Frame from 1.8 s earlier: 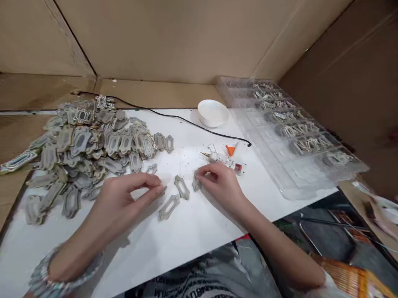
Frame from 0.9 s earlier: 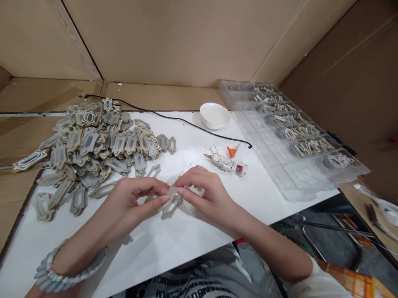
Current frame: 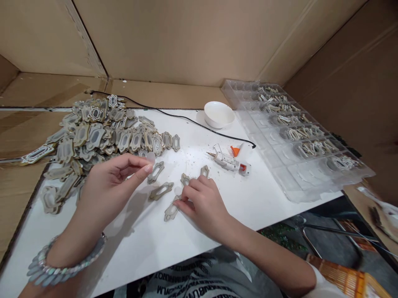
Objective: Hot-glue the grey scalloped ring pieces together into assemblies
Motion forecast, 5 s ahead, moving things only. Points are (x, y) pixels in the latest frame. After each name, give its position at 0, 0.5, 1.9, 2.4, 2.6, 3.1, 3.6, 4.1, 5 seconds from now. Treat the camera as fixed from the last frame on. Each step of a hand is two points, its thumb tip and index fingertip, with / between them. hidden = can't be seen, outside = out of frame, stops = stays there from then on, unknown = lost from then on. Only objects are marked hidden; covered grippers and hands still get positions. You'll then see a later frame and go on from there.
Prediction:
left hand: (154, 167)/(152, 168) (164, 177)/(162, 182) (138, 160)/(137, 159) (156, 169)/(158, 165) (159, 171)/(156, 168) (134, 158)/(135, 154) (135, 158)/(136, 155) (151, 172)/(152, 169) (151, 164)/(153, 172)
right hand: (174, 201)/(184, 204) (180, 177)/(178, 179) (164, 189)/(172, 191) (163, 167)/(161, 170) (156, 165)/(159, 174) (161, 164)/(162, 169) (158, 169)/(165, 172) (167, 168)/(160, 165) (164, 172)/(161, 168)

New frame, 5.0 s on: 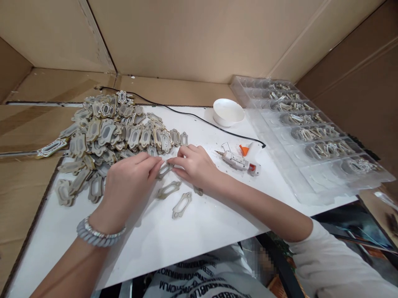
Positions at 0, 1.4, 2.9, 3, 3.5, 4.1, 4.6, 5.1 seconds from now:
white hot glue gun with orange trigger: (239, 161) (239, 161) (239, 161) (239, 161) (239, 161) (230, 159) (250, 153) (228, 184)
grey scalloped ring piece: (182, 205) (182, 205) (180, 207) (180, 207) (210, 187) (207, 159) (185, 148) (185, 151)
left hand: (160, 161)/(161, 168) (163, 164)/(155, 176) (167, 165)/(166, 168) (168, 165)/(167, 168) (208, 187)/(206, 189) (206, 166)/(191, 158) (189, 154)/(170, 156) (188, 158)/(170, 163)
right hand: (171, 168)/(168, 165) (175, 169)/(179, 171) (184, 205)/(181, 208) (184, 206)/(178, 205) (209, 189)/(209, 184) (258, 150)/(240, 143) (256, 150)/(248, 140) (227, 156)/(228, 164)

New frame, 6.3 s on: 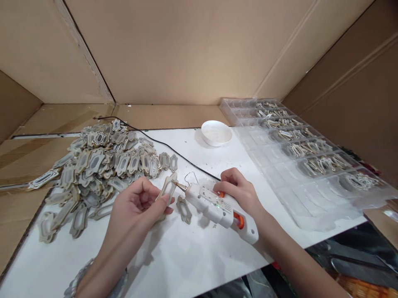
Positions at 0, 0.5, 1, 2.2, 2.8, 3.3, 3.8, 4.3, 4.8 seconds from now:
white hot glue gun with orange trigger: (218, 209) (218, 210) (217, 202) (235, 196) (239, 197) (241, 199) (242, 199) (243, 202) (244, 204)
grey scalloped ring piece: (168, 190) (168, 189) (169, 187) (161, 189) (165, 185) (162, 183) (162, 184) (160, 185) (164, 186)
left hand: (173, 195)/(156, 202) (172, 192)/(156, 202) (165, 192)/(162, 199) (170, 193)/(162, 166) (169, 188)/(164, 166) (169, 189)/(163, 164) (168, 189)/(162, 169) (170, 191)/(159, 177) (172, 194)/(164, 177)
right hand: (214, 185)/(225, 187) (213, 185)/(224, 188) (219, 192)/(219, 191) (230, 188)/(221, 188) (233, 190)/(225, 189) (232, 189)/(226, 192) (231, 190)/(225, 193) (231, 190)/(226, 195) (229, 192)/(225, 197)

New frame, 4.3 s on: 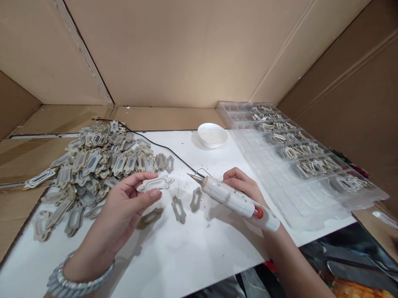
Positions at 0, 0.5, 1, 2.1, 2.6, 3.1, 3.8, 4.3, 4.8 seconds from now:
white hot glue gun with orange trigger: (236, 202) (237, 204) (229, 209) (221, 214) (221, 214) (222, 214) (223, 212) (221, 206) (227, 197)
grey scalloped ring piece: (155, 185) (159, 186) (161, 190) (163, 199) (165, 200) (165, 200) (166, 200) (163, 196) hidden
left hand: (165, 190)/(155, 177) (167, 193)/(160, 177) (168, 192)/(157, 182) (169, 206)/(163, 191) (168, 202)/(166, 194) (164, 201)/(164, 197) (166, 199)/(164, 198) (159, 199)/(165, 194) (117, 155)/(110, 158)
right hand: (224, 190)/(220, 195) (222, 192)/(219, 197) (219, 194)/(217, 200) (216, 201)/(212, 202) (217, 198)/(215, 202) (219, 198)/(217, 204) (220, 199)/(216, 203) (222, 201)/(219, 201) (227, 195)/(220, 193)

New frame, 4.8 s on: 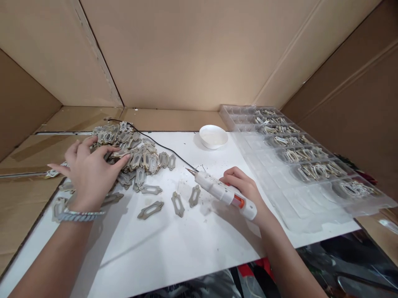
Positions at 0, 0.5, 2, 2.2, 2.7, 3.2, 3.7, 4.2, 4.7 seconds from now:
white hot glue gun with orange trigger: (223, 194) (227, 192) (223, 213) (235, 202) (238, 196) (220, 205) (216, 206) (214, 206) (212, 206)
grey scalloped ring piece: (150, 210) (151, 209) (161, 188) (159, 180) (157, 170) (161, 176) (162, 175) (163, 177) (163, 179)
left hand: (125, 150)/(119, 153) (153, 213)/(149, 207) (164, 192)/(163, 181) (166, 184)/(157, 164) (163, 171)/(160, 162) (166, 175)/(165, 166) (167, 176)/(167, 166) (169, 176)/(168, 168) (168, 179)/(169, 169)
right hand: (223, 192)/(217, 190) (226, 189)/(214, 183) (216, 196)/(210, 201) (221, 190)/(218, 195) (224, 191)/(224, 194) (215, 192)/(209, 196) (214, 194)/(207, 197) (212, 201)/(206, 197) (211, 190)/(209, 194)

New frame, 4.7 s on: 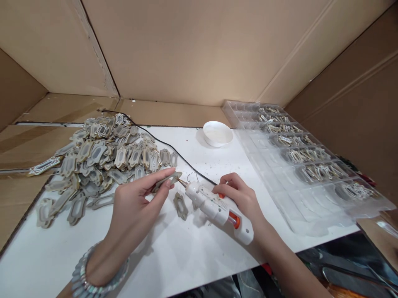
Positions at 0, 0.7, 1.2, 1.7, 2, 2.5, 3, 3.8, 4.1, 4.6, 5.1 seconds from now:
white hot glue gun with orange trigger: (218, 209) (217, 210) (218, 210) (217, 209) (214, 207) (223, 201) (226, 200) (225, 214) stops
grey scalloped ring piece: (167, 181) (167, 182) (167, 181) (166, 181) (168, 183) (162, 169) (160, 173) (165, 179) (166, 181) stops
left hand: (172, 180)/(172, 169) (172, 182)/(173, 170) (170, 181)/(173, 169) (168, 181)/(174, 171) (168, 185)/(178, 176) (165, 173)/(159, 159) (163, 171)/(158, 155) (170, 178)/(166, 163) (172, 181)/(169, 165) (171, 185)/(169, 168) (169, 185)/(169, 167)
right hand: (216, 192)/(215, 196) (218, 186)/(225, 194) (216, 188)/(224, 195) (217, 194)/(219, 198) (217, 198)/(217, 198) (225, 199)/(220, 196) (225, 198)/(219, 196) (220, 204)/(215, 206) (216, 205)/(215, 207) stops

